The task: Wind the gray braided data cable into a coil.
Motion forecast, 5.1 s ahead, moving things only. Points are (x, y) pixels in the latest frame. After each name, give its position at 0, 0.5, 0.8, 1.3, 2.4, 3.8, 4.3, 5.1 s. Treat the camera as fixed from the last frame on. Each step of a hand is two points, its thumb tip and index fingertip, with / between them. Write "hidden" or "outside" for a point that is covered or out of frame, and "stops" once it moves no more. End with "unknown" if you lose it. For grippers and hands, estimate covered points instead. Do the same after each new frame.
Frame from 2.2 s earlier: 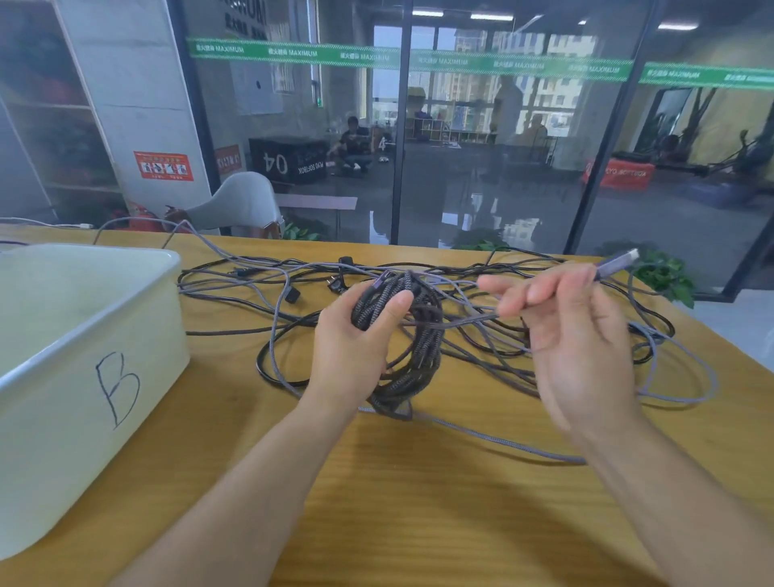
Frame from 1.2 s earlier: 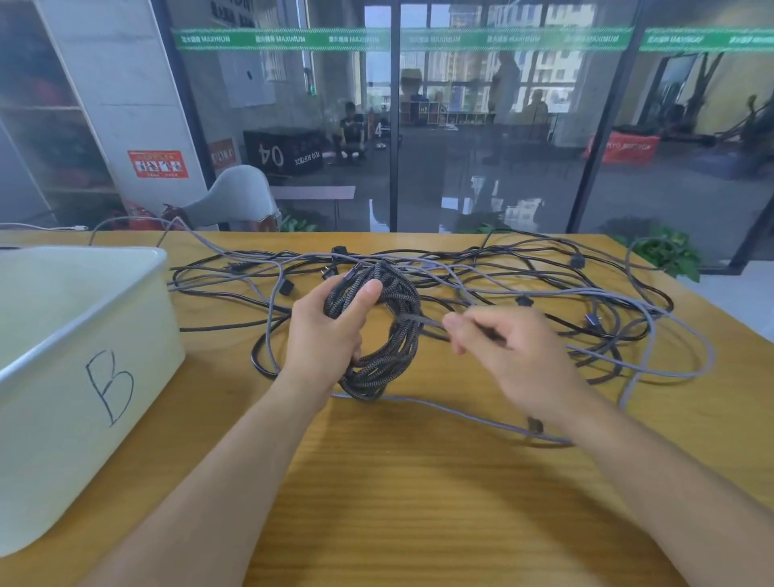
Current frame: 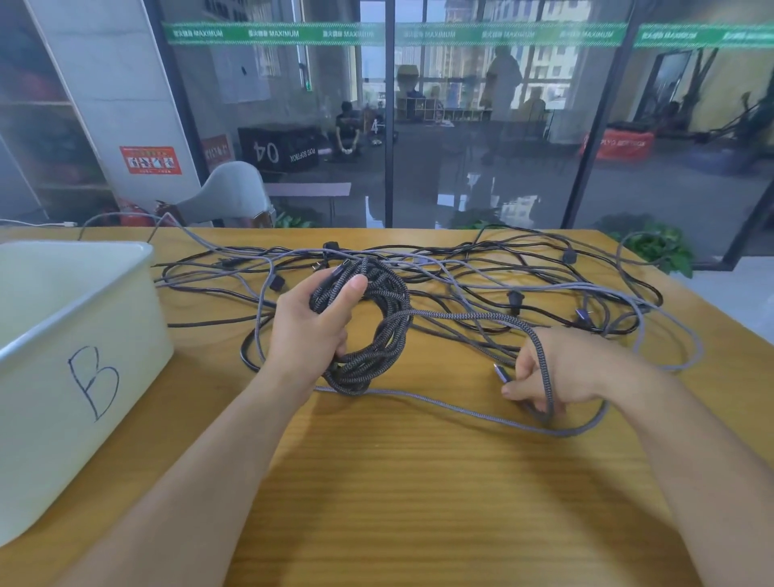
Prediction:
gray braided data cable: (375, 322) (410, 337) (413, 340) (401, 340) (426, 352) (394, 335) (391, 335) (439, 356)
left hand: (358, 275)/(344, 277) (395, 287)/(388, 303) (399, 291)/(395, 297) (388, 290)/(372, 284) (415, 297)/(408, 317) (379, 279)/(363, 282) (376, 280)/(354, 270) (425, 303)/(408, 330)
right hand: (500, 389)/(537, 408) (476, 323)/(463, 344) (477, 331)/(461, 338) (499, 412)/(530, 417) (441, 345)/(438, 316) (547, 245)/(500, 278) (564, 260)/(551, 288) (502, 294)/(487, 294)

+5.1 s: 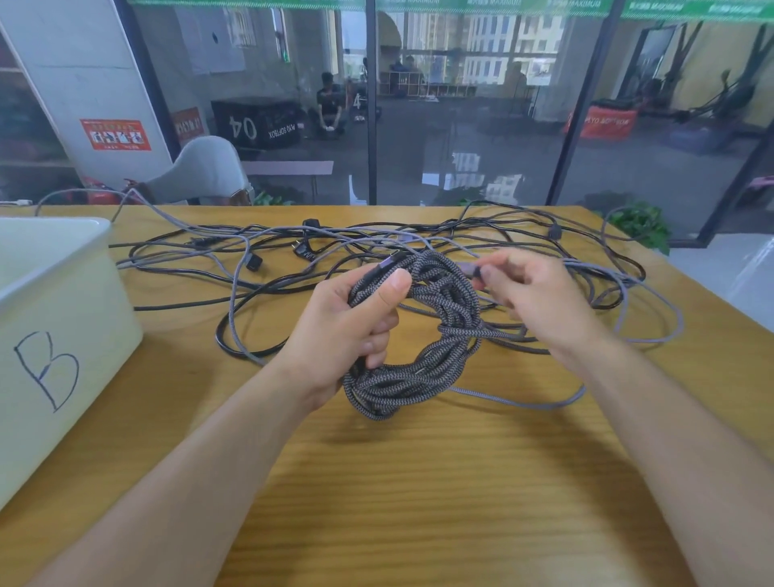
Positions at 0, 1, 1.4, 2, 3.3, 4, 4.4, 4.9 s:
gray braided data cable: (423, 334) (409, 331) (396, 332) (391, 312) (418, 328) (413, 338) (409, 338) (413, 346)
left hand: (408, 278)/(390, 307) (407, 271)/(413, 283) (395, 268)/(394, 282) (363, 250)/(367, 271) (393, 267)/(374, 275) (409, 282)/(399, 300) (402, 279)/(393, 302) (418, 289)/(400, 285)
right hand: (488, 270)/(473, 269) (402, 311)/(426, 242) (420, 290)/(432, 297) (501, 234)/(498, 221) (482, 253)/(480, 247) (479, 299)/(466, 308) (473, 299)/(462, 308) (469, 313)/(464, 328)

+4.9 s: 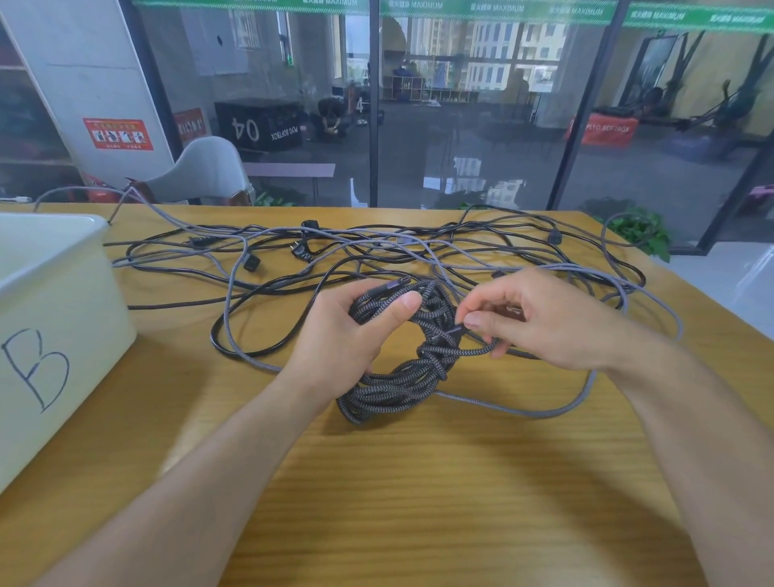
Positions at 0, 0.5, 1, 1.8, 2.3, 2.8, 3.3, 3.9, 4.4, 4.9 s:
gray braided data cable: (409, 350) (398, 340) (383, 343) (391, 340) (393, 337) (397, 333) (412, 334) (423, 322) (424, 319) (415, 329)
left hand: (414, 292)/(397, 287) (384, 280)/(369, 283) (379, 280)/(373, 284) (395, 293)/(379, 289) (392, 301)/(377, 290) (395, 295)/(389, 290) (371, 286)/(388, 278) (374, 316)/(397, 308) (397, 294)/(418, 296) (401, 334)/(396, 274)
right hand: (467, 317)/(461, 332) (438, 308)/(458, 311) (424, 317)/(397, 310) (450, 290)/(434, 285) (435, 304)/(403, 303) (451, 270)/(402, 290) (436, 271)/(429, 298) (466, 257)/(435, 267) (455, 253)/(436, 261) (451, 269)/(437, 262)

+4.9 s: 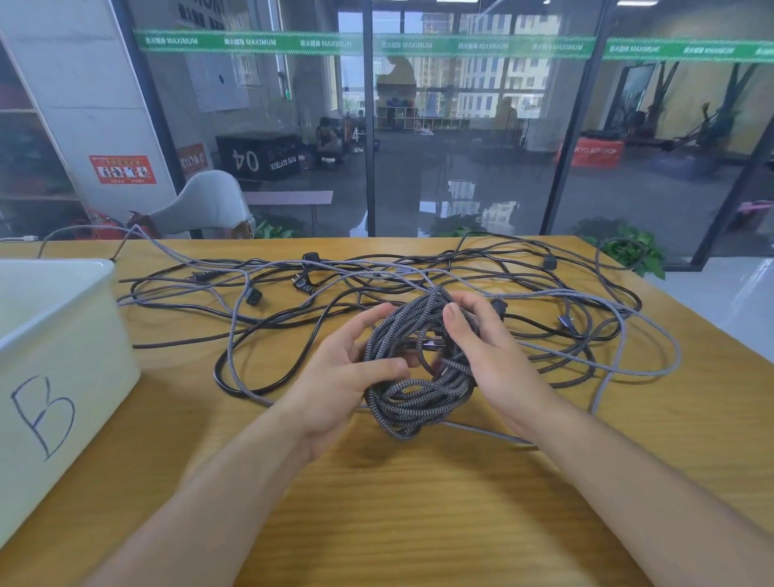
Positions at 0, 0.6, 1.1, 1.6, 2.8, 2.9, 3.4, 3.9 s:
gray braided data cable: (417, 363) (405, 352) (406, 353) (407, 352) (427, 353) (424, 353) (332, 424) (226, 484)
left hand: (404, 368)/(397, 309) (388, 357)/(384, 302) (386, 355)/(392, 307) (397, 338)/(396, 299) (400, 314)/(417, 277) (398, 316)/(415, 279) (286, 387)/(306, 342) (173, 442)/(193, 400)
right hand: (450, 305)/(436, 296) (427, 333)/(428, 315) (460, 306)/(455, 307) (445, 306)/(429, 286) (457, 297)/(448, 271) (456, 296)/(446, 273) (343, 410)/(348, 332) (232, 522)/(257, 394)

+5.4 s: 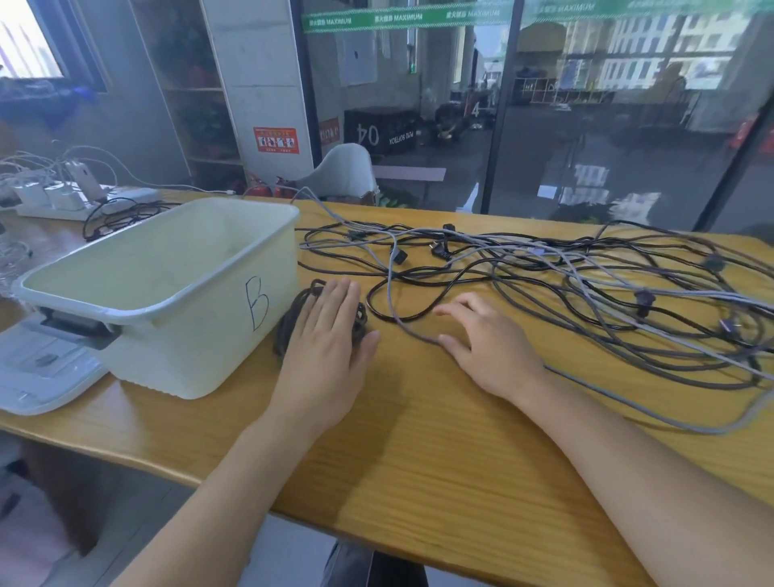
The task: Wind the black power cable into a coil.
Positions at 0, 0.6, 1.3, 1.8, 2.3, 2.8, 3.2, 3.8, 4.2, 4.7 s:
smooth gray cable: (554, 372) (571, 351) (555, 334) (555, 344) (559, 344) (554, 350) (565, 353) (574, 334) (561, 309) (564, 311)
black power cable: (457, 280) (457, 280) (457, 280) (457, 280) (457, 280) (462, 274) (463, 275) (473, 274) stops
left hand: (375, 326)/(353, 274) (554, 346)/(558, 309) (481, 323)/(490, 317) (503, 322)/(498, 327) (508, 325)/(508, 327) (511, 327)/(511, 328) (538, 351)/(530, 344) (555, 344)/(565, 339) (504, 297)/(505, 300) (509, 309)/(505, 318)
right hand: (439, 334)/(433, 308) (552, 348)/(563, 352) (601, 316)/(593, 305) (594, 339)/(584, 332) (655, 340)/(624, 316) (619, 311)/(607, 306) (603, 329)/(597, 324) (565, 343)/(561, 358) (601, 323)/(590, 338) (611, 315)/(613, 345)

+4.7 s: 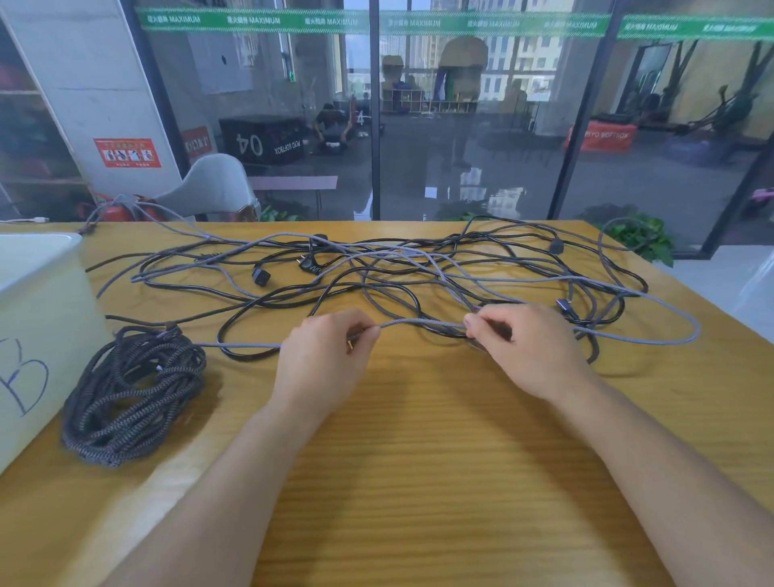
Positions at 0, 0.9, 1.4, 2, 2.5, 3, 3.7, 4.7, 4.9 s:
smooth gray cable: (417, 322) (398, 388) (418, 416) stops
black power cable: (324, 295) (319, 294) (368, 322) (394, 338) (398, 330) (405, 335) (391, 331) (392, 332) (399, 331)
left hand: (374, 324)/(371, 334) (331, 316)/(330, 312) (349, 356)/(355, 329) (407, 370)/(410, 355) (369, 355)/(388, 340) (369, 354)/(400, 341) (369, 349)/(377, 331) (375, 348)/(384, 334) (369, 339)/(371, 345)
right hand: (470, 314)/(478, 344) (469, 390)/(469, 393) (446, 353)/(439, 312) (423, 367)/(421, 348) (469, 304)/(456, 329) (436, 341)/(450, 334) (453, 331)/(449, 339) (451, 340)/(451, 288) (490, 296)/(479, 292)

